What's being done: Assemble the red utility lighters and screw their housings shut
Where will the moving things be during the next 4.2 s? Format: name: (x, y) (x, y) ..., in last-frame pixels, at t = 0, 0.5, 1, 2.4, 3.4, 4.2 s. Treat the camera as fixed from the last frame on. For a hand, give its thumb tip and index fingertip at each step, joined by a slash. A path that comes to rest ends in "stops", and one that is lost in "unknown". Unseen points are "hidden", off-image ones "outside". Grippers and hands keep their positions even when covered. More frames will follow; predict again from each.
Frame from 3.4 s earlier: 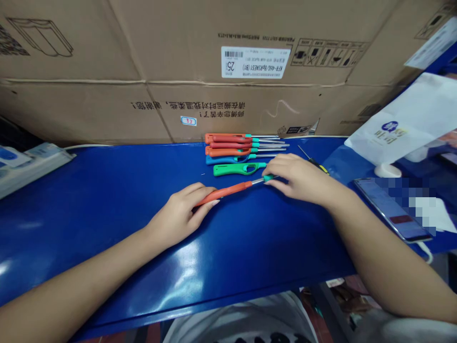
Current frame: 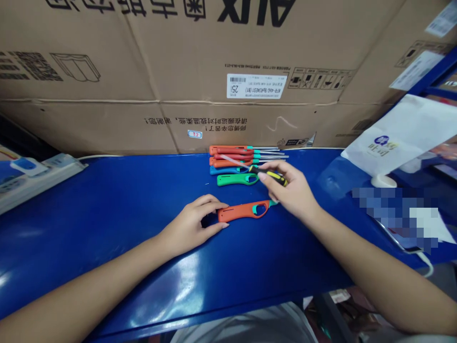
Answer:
black and yellow screwdriver: (261, 171) (269, 163) (265, 177) (268, 175) (266, 178) (273, 169)
tiny metal screw: (207, 184) (207, 184) (207, 184) (229, 201) (226, 199) (232, 188)
left hand: (227, 223)/(232, 209) (216, 192)/(214, 184) (206, 185)/(206, 179) (226, 198)/(222, 193) (226, 200)/(221, 196) (231, 211)/(230, 194)
right hand: (260, 173)/(263, 169) (285, 142)/(280, 157) (273, 158)/(268, 169) (282, 157)/(274, 166) (276, 168)/(272, 171) (278, 164)/(280, 157)

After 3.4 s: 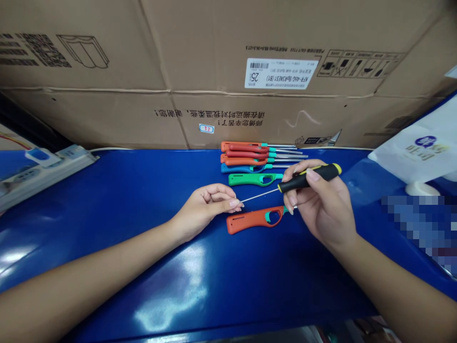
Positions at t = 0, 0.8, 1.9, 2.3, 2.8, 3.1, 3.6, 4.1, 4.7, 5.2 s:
red utility lighter: (266, 217) (266, 217) (288, 215) (281, 218) stops
black and yellow screwdriver: (294, 184) (300, 173) (309, 185) (303, 204) (303, 204) (299, 204) (294, 199) stops
teal lighter nozzle collar: (286, 209) (286, 209) hidden hidden hidden hidden hidden hidden (317, 208) (316, 208)
tiny metal screw: (240, 202) (251, 192) hidden hidden hidden hidden hidden hidden hidden hidden
left hand: (241, 204)/(234, 198) (245, 217)/(244, 197) (270, 236)/(270, 213) (270, 236)/(270, 216) (270, 235)/(269, 219) (270, 235)/(268, 219) (270, 235)/(270, 216) stops
right hand: (306, 171)/(299, 175) (310, 167)/(310, 158) (302, 185)/(333, 145) (292, 213)/(335, 184) (293, 213)/(328, 181) (289, 214)/(324, 182) (284, 210)/(314, 175) (280, 211)/(317, 174) (289, 211)/(315, 178) (291, 208)/(313, 178)

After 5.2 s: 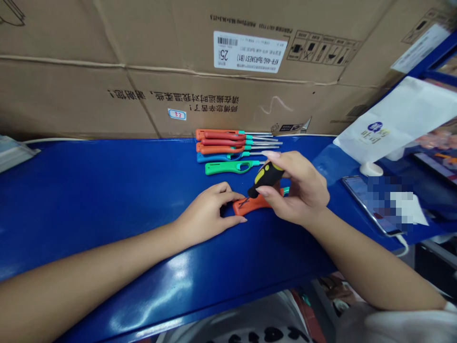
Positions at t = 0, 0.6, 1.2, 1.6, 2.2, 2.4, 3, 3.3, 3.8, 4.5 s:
right hand: (259, 191)/(273, 156) (265, 190)/(266, 151) (265, 183)/(258, 149) (267, 185)/(261, 151) (256, 193)/(263, 158) (270, 188)/(263, 156) (261, 190)/(270, 148) (279, 178)/(264, 147) (270, 183)/(264, 154) (273, 182)/(265, 148)

